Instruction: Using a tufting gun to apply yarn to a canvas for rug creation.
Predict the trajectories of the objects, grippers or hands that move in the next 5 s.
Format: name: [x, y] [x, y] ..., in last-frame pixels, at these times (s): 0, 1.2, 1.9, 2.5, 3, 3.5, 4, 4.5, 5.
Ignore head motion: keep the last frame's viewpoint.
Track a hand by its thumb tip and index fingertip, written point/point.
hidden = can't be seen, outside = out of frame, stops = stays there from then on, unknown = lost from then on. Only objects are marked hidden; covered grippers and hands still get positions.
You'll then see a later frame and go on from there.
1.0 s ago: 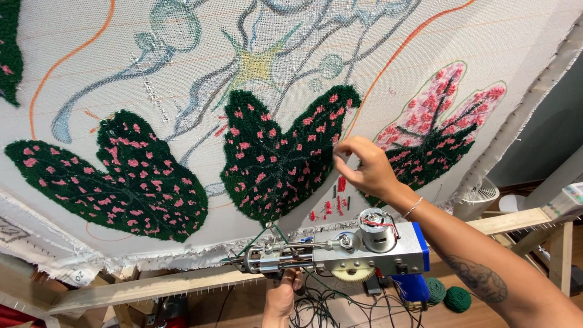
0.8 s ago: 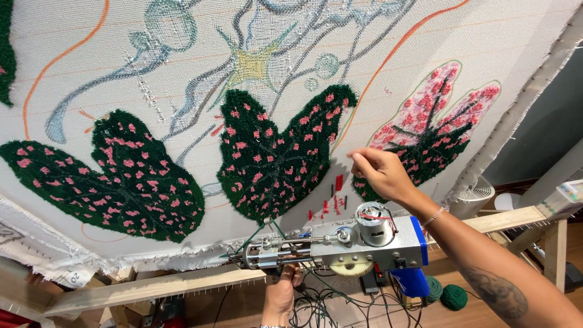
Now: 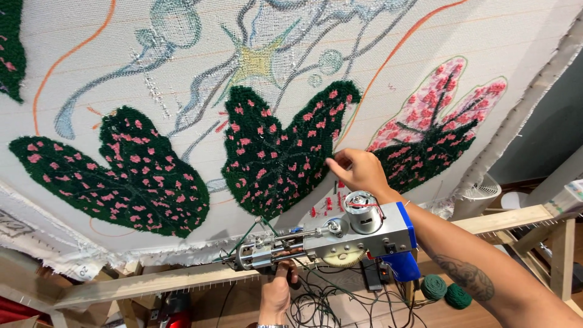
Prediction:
silver tufting gun with blue handle: [332, 242] [339, 241] [401, 188] [238, 133] [226, 146] [226, 177] [264, 163] [357, 144] [416, 155]
dark green yarn strand: [321, 277] [321, 277] [365, 250] [358, 266] [354, 224] [343, 80] [358, 175] [372, 264] [372, 264]
left hand: [285, 261]/[289, 260] [291, 255]/[299, 251] [339, 206]/[350, 204] [202, 182]/[213, 179] [190, 195]/[203, 194] [185, 213]/[198, 207] [217, 198]/[228, 191] [291, 178]/[295, 177] [347, 181]/[353, 180]
right hand: [329, 162]/[337, 162] [375, 155]/[364, 174] [385, 251]/[361, 214] [492, 261]/[503, 264] [501, 46]/[488, 35] outside [406, 171]/[351, 146] [411, 176]/[385, 173] [456, 191]/[429, 188]

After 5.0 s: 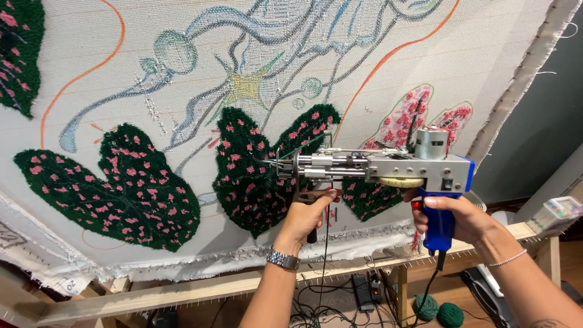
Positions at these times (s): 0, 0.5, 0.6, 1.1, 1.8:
silver tufting gun with blue handle: [392, 169] [409, 176] [412, 176] [421, 181] [429, 193]
left hand: [331, 193]/[337, 193] [347, 197]/[353, 193] [349, 196]/[355, 193] [358, 194]/[363, 196] [360, 201]/[361, 204]
right hand: [427, 201]/[407, 200] [445, 219]/[424, 215] [447, 220]/[425, 215] [456, 224]/[435, 222] [457, 239]/[451, 237]

